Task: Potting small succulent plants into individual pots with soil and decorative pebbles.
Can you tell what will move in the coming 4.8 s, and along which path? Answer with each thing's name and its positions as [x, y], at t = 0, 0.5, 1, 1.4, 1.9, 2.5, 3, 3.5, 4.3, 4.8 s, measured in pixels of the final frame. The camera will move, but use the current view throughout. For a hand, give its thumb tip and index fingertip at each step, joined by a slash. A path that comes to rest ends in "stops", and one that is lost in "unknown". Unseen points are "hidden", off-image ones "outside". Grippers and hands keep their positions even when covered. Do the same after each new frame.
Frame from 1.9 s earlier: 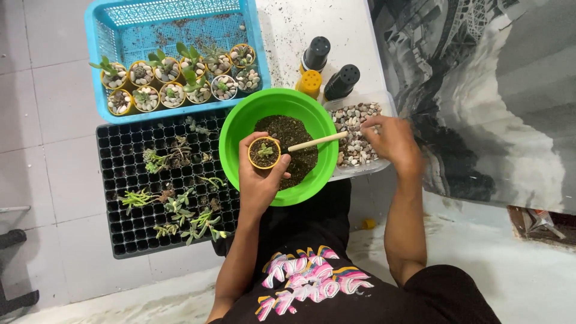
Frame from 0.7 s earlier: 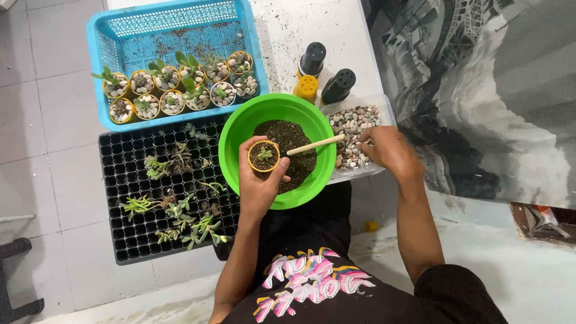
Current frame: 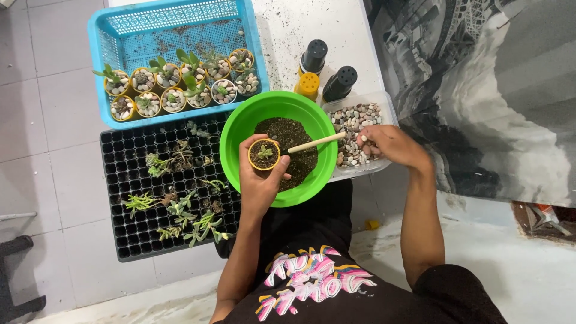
handful of small pebbles: [364, 139] [372, 141] [379, 137] [384, 134] [343, 148] [284, 168] [292, 155] [300, 143] [291, 146] hidden
left hand: [284, 157]/[263, 136] [284, 157]/[263, 136] [285, 159]/[263, 137] [287, 162]/[266, 131] [277, 174]/[259, 132] [274, 173]/[266, 136] [278, 172]/[273, 140] [264, 158]/[258, 136] [274, 161]/[258, 142] [284, 166]/[269, 152]
right hand: [368, 133]/[361, 148] [353, 144]/[358, 149] [358, 141]/[363, 152] [383, 121]/[382, 137] [316, 150]/[325, 173] [280, 167]/[306, 184] [282, 161]/[307, 178] [303, 150]/[296, 131] [291, 139]/[280, 135] [290, 157]/[293, 153]

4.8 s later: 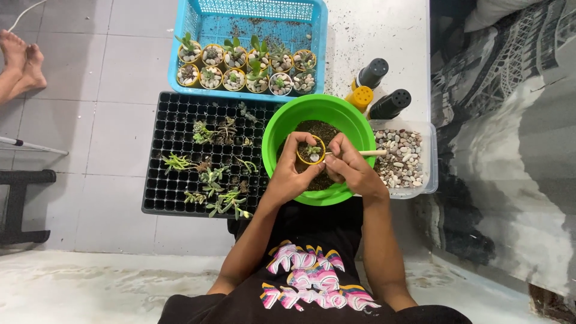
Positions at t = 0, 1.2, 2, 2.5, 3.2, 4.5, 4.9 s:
small yellow pot with succulent: [311, 150] [305, 148] [302, 143] [299, 142] [299, 142] [317, 156] [316, 155]
left hand: [321, 162]/[311, 145] [314, 156]/[304, 133] [304, 147]/[299, 128] [306, 152]/[295, 127] [309, 153]/[296, 127] [330, 174]/[322, 139] [330, 174]/[322, 140]
right hand: [328, 156]/[333, 153] [343, 134]/[327, 149] [330, 148]/[327, 138] [334, 140]/[323, 143] [330, 142]/[323, 134] [332, 152]/[337, 145] [328, 152]/[336, 144]

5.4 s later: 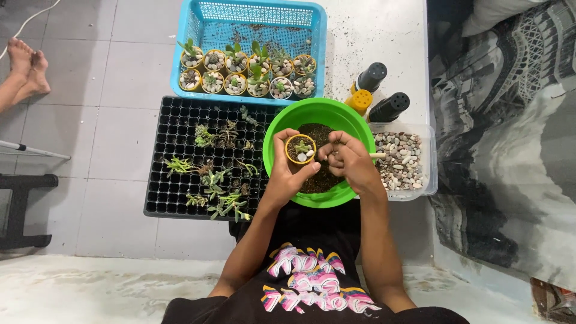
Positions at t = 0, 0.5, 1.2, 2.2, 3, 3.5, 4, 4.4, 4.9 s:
small yellow pot with succulent: [301, 149] [300, 149] [311, 156] [314, 159] [301, 150] [295, 149] [287, 159] [287, 158] [305, 155]
left hand: [315, 164]/[295, 134] [315, 167]/[296, 136] [308, 150]/[312, 141] [312, 156]/[317, 145] [318, 162]/[301, 135] [313, 161]/[293, 136] [305, 164]/[284, 142] [306, 164]/[285, 142] [319, 166]/[307, 140]
right hand: [336, 158]/[331, 140] [330, 141]/[326, 137] [338, 154]/[336, 145] [329, 154]/[337, 149] [330, 157]/[328, 141] [334, 139]/[327, 134] [320, 133]/[335, 143] [323, 133]/[324, 135] [319, 142]/[324, 140]

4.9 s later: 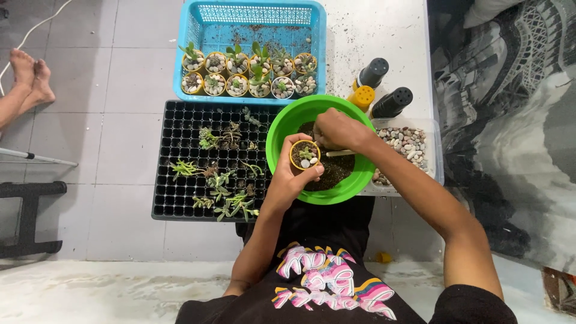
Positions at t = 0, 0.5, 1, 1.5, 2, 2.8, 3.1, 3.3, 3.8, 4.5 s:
small yellow pot with succulent: [305, 155] [317, 164] [314, 161] [312, 160] [314, 157] [308, 152] [304, 152] [305, 152] [309, 155] [307, 151]
left hand: [319, 166]/[306, 139] [327, 180]/[323, 151] [327, 177]/[322, 148] [326, 175]/[320, 150] [327, 178]/[319, 145] [314, 166]/[311, 133] [321, 167]/[310, 134] [323, 162]/[309, 138] [327, 167]/[315, 141] [326, 167]/[308, 139]
right hand: [319, 141]/[325, 139] [331, 149]/[333, 147] [330, 149]/[329, 149] outside/[551, 201] [406, 197]/[405, 199] [445, 152]/[449, 130] [337, 145]/[336, 136] [327, 149]/[327, 143] [323, 152]/[326, 143] [331, 152]/[332, 134]

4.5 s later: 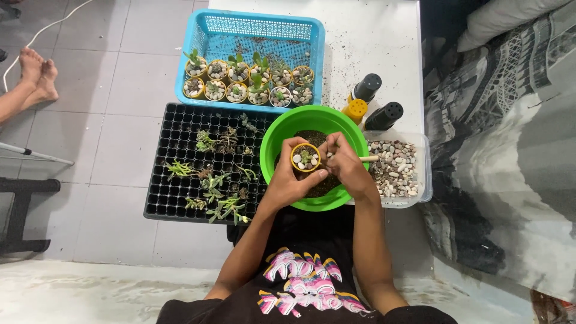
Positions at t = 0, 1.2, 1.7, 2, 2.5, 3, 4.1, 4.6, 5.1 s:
left hand: [323, 174]/[307, 146] [318, 166]/[312, 139] [319, 165]/[301, 144] [315, 160]/[300, 139] [324, 167]/[312, 143] [323, 166]/[309, 141] [324, 169]/[318, 140] [325, 170]/[320, 141] [326, 164]/[315, 136]
right hand: [329, 161]/[330, 143] [317, 151]/[319, 145] [334, 154]/[334, 142] [331, 143]/[331, 137] [324, 144]/[322, 145] [334, 135]/[321, 138] [320, 147]/[325, 145] [320, 147]/[324, 147] [334, 144]/[332, 134]

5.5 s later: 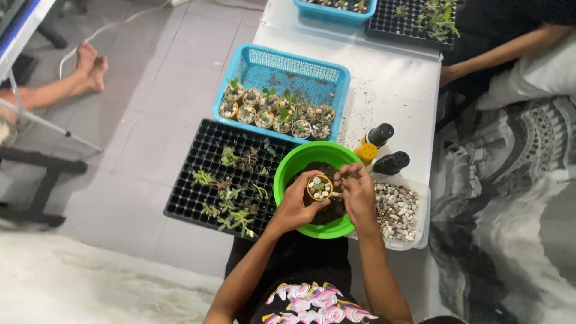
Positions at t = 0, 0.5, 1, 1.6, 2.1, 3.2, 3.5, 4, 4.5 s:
small yellow pot with succulent: [320, 187] [313, 180] [319, 189] [319, 190] [320, 190] [313, 188] [318, 191] [312, 192] [310, 197]
left hand: [329, 202]/[322, 175] [323, 193]/[313, 167] [329, 200]/[323, 173] [327, 201]/[323, 175] [328, 199]/[323, 174] [323, 200]/[314, 171] [325, 203]/[319, 173] [318, 203]/[315, 177] [323, 210]/[313, 185]
right hand: [344, 187]/[351, 171] [336, 177]/[343, 170] [328, 178]/[336, 177] [325, 180]/[327, 170] [339, 173]/[329, 169] [397, 213]/[392, 203] [384, 221]/[387, 209] [382, 220]/[385, 218] [390, 209]/[391, 203]

